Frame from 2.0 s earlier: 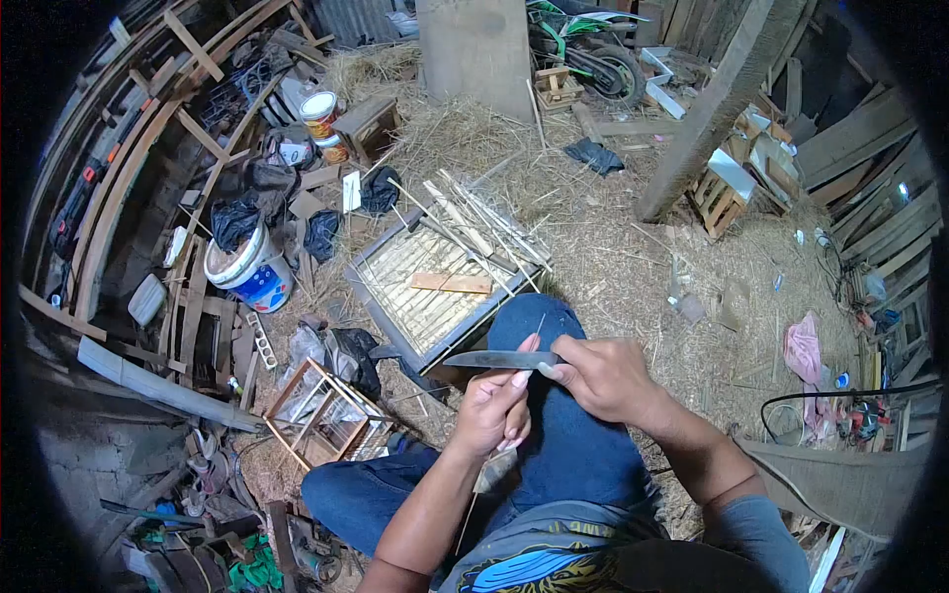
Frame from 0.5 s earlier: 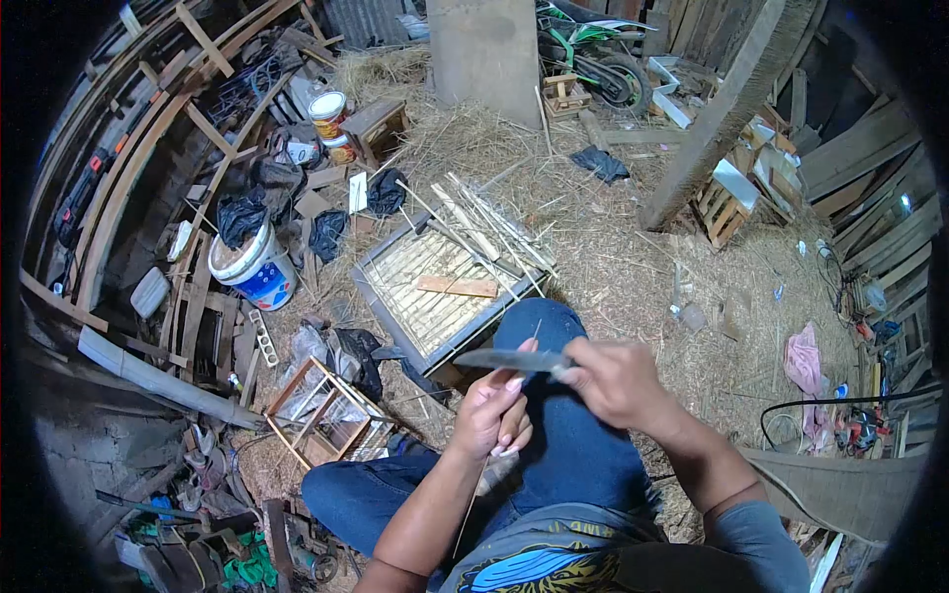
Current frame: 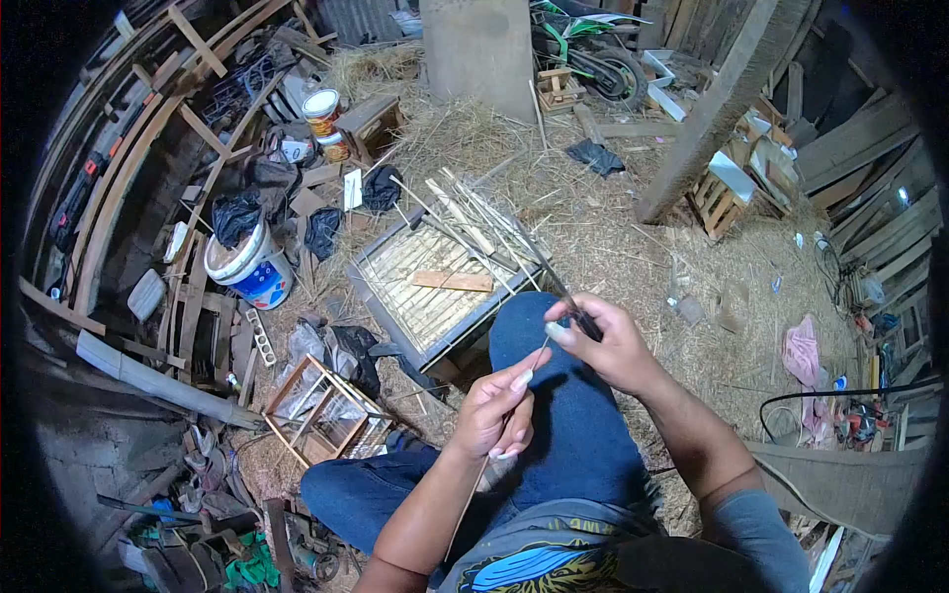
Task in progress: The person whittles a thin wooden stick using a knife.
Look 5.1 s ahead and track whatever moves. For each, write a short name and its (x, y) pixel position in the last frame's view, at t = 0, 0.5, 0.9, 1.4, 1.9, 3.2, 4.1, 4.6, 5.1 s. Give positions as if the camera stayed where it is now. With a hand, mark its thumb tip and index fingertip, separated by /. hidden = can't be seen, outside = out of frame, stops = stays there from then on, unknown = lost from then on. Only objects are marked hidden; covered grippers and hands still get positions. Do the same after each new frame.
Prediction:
knife with black handle: (560, 288) (526, 329) (524, 346) (527, 353) (557, 263) (519, 350) (545, 302) (560, 307) (607, 267)
thin wooden stick: (501, 425) (498, 416) (495, 420) (494, 419) (508, 422) (491, 417) (491, 417) (481, 411) (546, 397)
left hand: (521, 377)/(547, 352) (516, 364)/(528, 334) (508, 373)/(531, 337) (506, 373)/(530, 335) (530, 371)/(546, 344) (510, 367)/(532, 335) (514, 369)/(532, 341) (497, 354)/(514, 328) (575, 341)/(579, 333)
right hand: (554, 330)/(560, 332) (557, 334)/(562, 335) (555, 354)/(570, 343) (557, 359)/(569, 348) (543, 313)/(549, 320) (551, 362)/(568, 352) (569, 316)/(580, 313) (560, 320)/(537, 333) (585, 293)/(587, 302)

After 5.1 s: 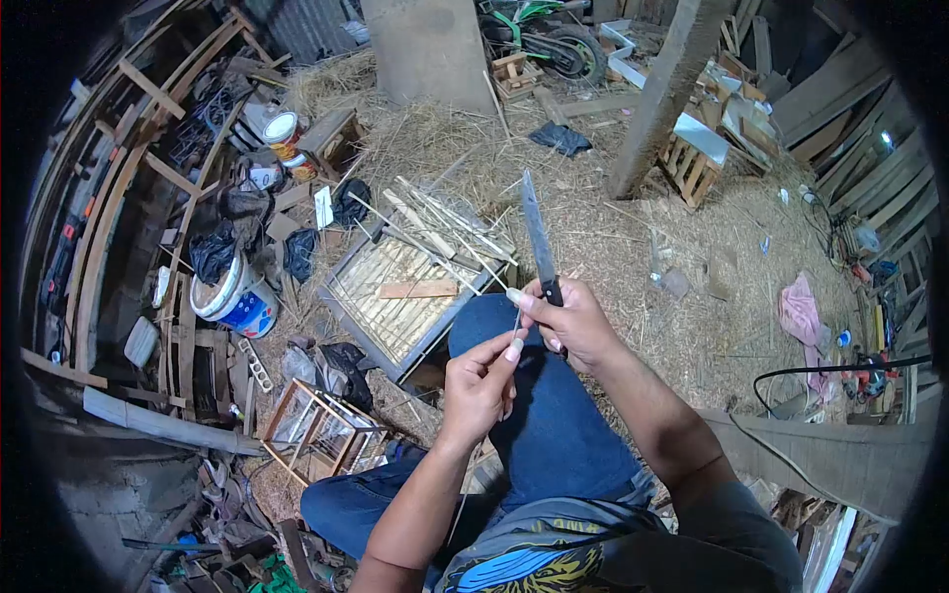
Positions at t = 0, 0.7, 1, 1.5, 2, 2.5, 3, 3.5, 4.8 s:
knife with black handle: (544, 264) (536, 238) (488, 333) (515, 331) (488, 352) (483, 351) (473, 350) (472, 351) (458, 367)
thin wooden stick: (494, 408) (459, 405) (466, 401) (481, 408) (471, 404) (466, 412) (456, 416) stops
left hand: (517, 348)/(525, 336) (460, 353)/(468, 342) (478, 353)/(483, 340) (505, 369)/(502, 374) (480, 364)/(491, 340) (483, 370)/(488, 340) (471, 377)/(480, 336) (472, 376)/(484, 342) (470, 373)/(478, 346)
right hand: (522, 296)/(527, 305) (526, 265)/(518, 269) (529, 337)/(533, 320) (554, 353)/(540, 331) (533, 375)/(510, 349) (533, 365)/(505, 346) (529, 358)/(495, 342) (523, 366)/(490, 347) (517, 379)/(483, 364)

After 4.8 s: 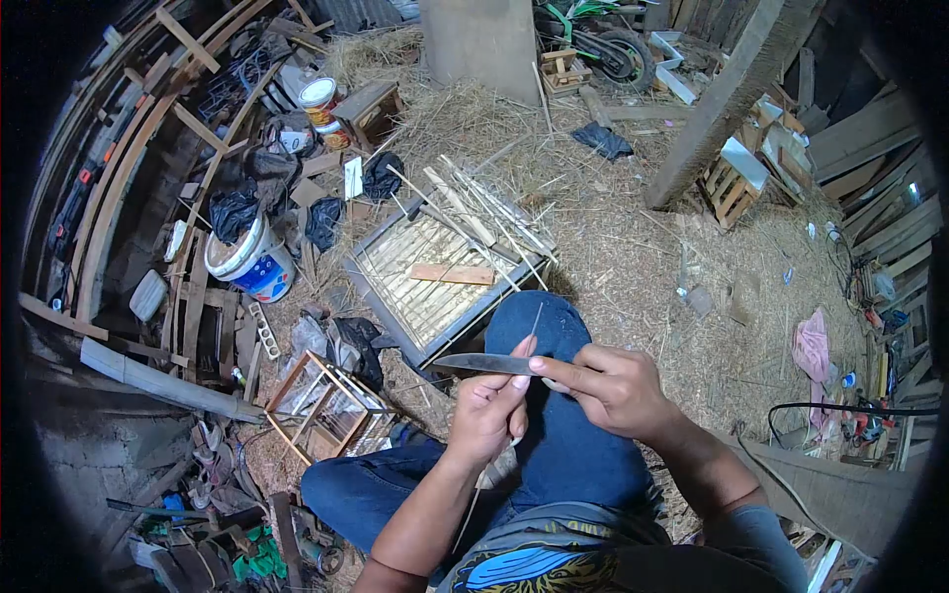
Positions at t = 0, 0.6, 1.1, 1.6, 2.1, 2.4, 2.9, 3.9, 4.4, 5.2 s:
knife with black handle: (513, 365) (519, 364) (522, 369) (522, 364) (559, 312) (539, 334) (600, 241) (532, 356) (595, 259) (570, 314)
thin wooden stick: (501, 418) (503, 423) (502, 427) (502, 427) (496, 427) (499, 426) (514, 419) (507, 419) (519, 426) (498, 424)
left hand: (521, 372)/(529, 344) (529, 385)/(538, 354) (533, 383)/(543, 355) (529, 380)/(543, 354) (516, 382)/(528, 352) (524, 380)/(542, 350) (541, 390)/(551, 357) (530, 393)/(544, 347) (547, 400)/(557, 352) (519, 383)/(534, 344)
right hand: (571, 383)/(542, 365) (576, 381)/(544, 363) (578, 383)/(550, 367) (572, 381)/(545, 365) (602, 335)/(579, 313) (582, 357)/(555, 335) (575, 282)/(577, 303) (572, 366)/(567, 344) (577, 309)/(581, 320) (583, 341)/(593, 337)

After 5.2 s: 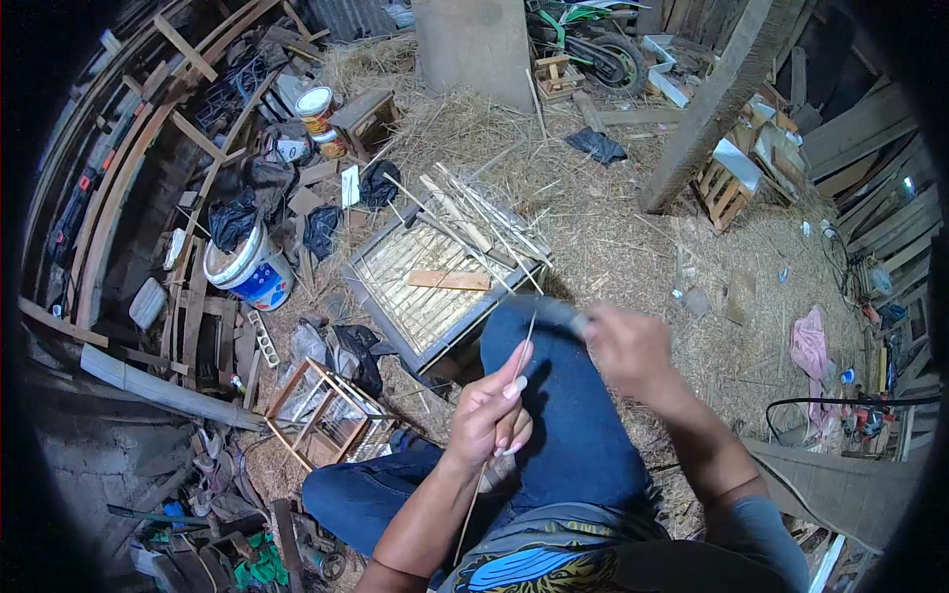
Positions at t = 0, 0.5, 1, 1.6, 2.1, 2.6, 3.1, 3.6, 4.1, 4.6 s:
knife with black handle: (564, 316) (582, 307) (520, 365) (510, 371) (508, 371) (547, 311) (552, 303) (547, 263) (515, 365) (515, 362)
right hand: (577, 341)/(587, 337) (593, 333)/(600, 333) (557, 369)/(571, 360) (542, 380)/(559, 365) (543, 380)/(557, 368) (575, 331)/(589, 328) (577, 325)/(587, 323) (536, 311)/(541, 322) (549, 374)/(557, 364) (547, 370)/(562, 364)

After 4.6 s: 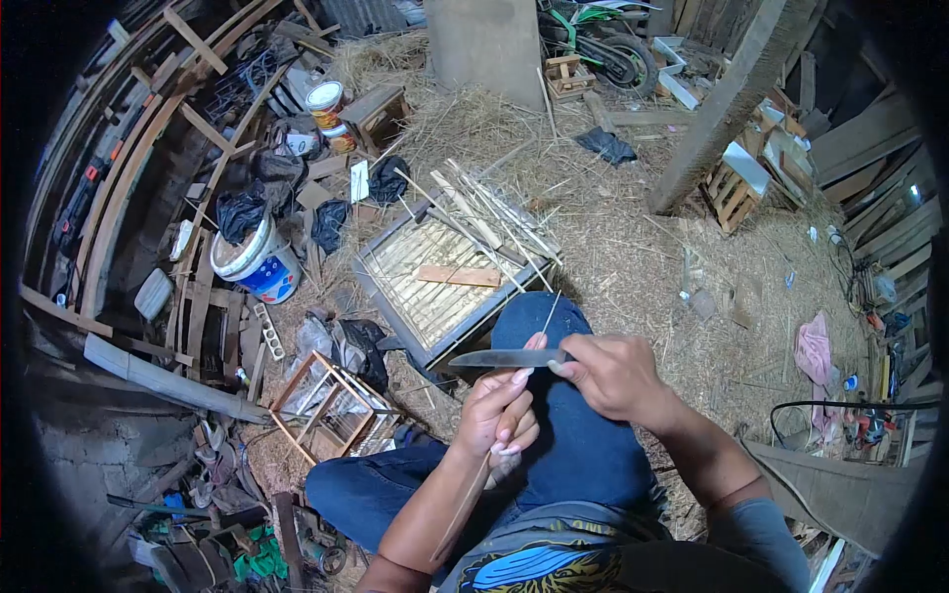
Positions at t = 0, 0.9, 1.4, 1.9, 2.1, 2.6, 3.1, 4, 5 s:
knife with black handle: (528, 357) (600, 265) (519, 373) (528, 366) (527, 361) (521, 357) (526, 364) (579, 284) (531, 361)
left hand: (519, 374)/(541, 341) (547, 391)/(553, 362) (532, 380)/(539, 349) (526, 384)/(533, 346) (526, 384)/(536, 351) (522, 383)/(533, 345) (522, 380)/(539, 344) (535, 394)/(550, 352) (525, 390)/(538, 353)
right hand: (559, 366)/(574, 360) (573, 298)/(577, 315) (553, 383)/(559, 368) (562, 374)/(570, 361) (557, 372)/(565, 360) (557, 358)/(562, 350) (557, 372)/(561, 361) (562, 323)/(563, 331) (557, 370)/(572, 360)

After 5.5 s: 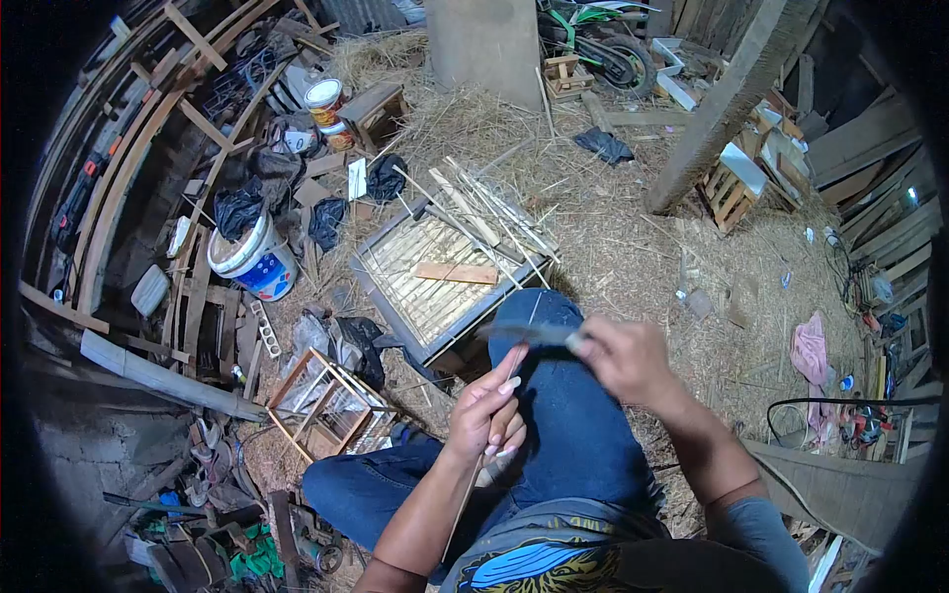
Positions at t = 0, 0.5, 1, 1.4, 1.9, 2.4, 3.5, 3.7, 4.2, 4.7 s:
knife with black handle: (549, 335) (562, 320) (536, 360) (575, 303) (564, 327) (585, 266) (616, 211) (614, 208) (532, 340) (521, 368)
thin wooden stick: (495, 415) (499, 421) (504, 424) (498, 426) (498, 417) (512, 431) (535, 392) (540, 391) (518, 379) (514, 386)
left hand: (507, 382)/(523, 347) (519, 391)/(534, 353) (525, 389)/(537, 353) (517, 392)/(530, 353) (512, 378)/(523, 336) (533, 389)/(556, 358) (531, 398)/(543, 382) (532, 397)/(544, 384) (517, 386)/(526, 354) (514, 385)/(527, 354)
right hand: (573, 343)/(588, 343) (585, 332)/(600, 332) (561, 368)/(581, 363) (589, 328)/(604, 327) (588, 331)/(595, 342) (572, 309)/(562, 313) (586, 231)/(600, 261) (584, 232)/(599, 263) (558, 354)/(570, 349) (554, 380)/(568, 363)

